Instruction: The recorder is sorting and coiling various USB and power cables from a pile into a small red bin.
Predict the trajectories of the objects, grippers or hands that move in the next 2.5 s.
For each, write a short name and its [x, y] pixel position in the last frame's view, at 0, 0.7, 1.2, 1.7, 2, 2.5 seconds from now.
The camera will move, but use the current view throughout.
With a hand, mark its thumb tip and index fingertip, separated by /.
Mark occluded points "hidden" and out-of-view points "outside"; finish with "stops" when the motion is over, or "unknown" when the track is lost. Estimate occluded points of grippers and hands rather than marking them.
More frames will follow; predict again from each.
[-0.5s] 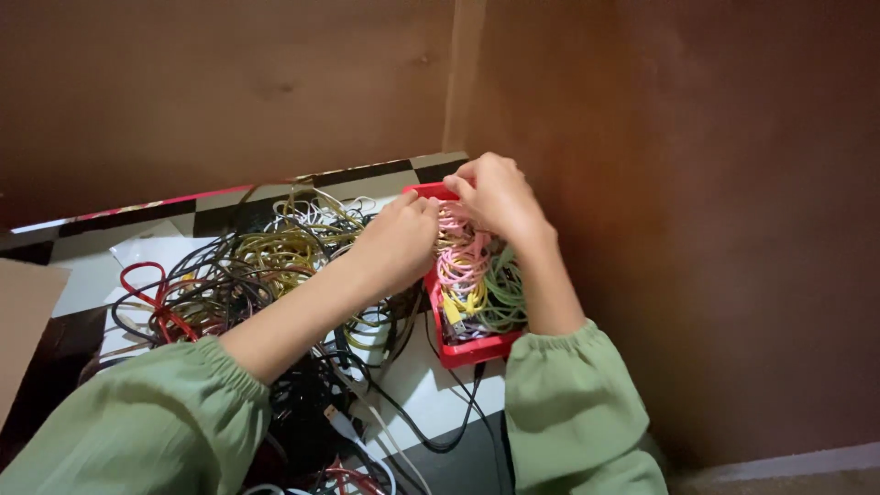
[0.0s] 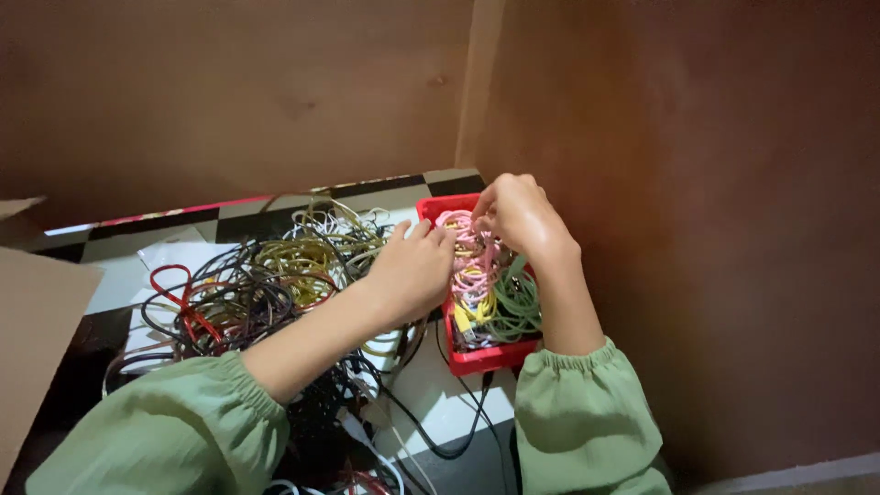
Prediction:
coiled pink cable: [470, 247] [468, 270] stops
left hand: [446, 270]/[445, 238] [458, 210]/[450, 200] [175, 462]/[152, 450] outside/[115, 488] outside/[123, 486] outside
right hand: [486, 221]/[480, 214] [464, 237]/[457, 203] [222, 457]/[241, 428] [240, 465]/[236, 442] [240, 430]/[243, 414] outside

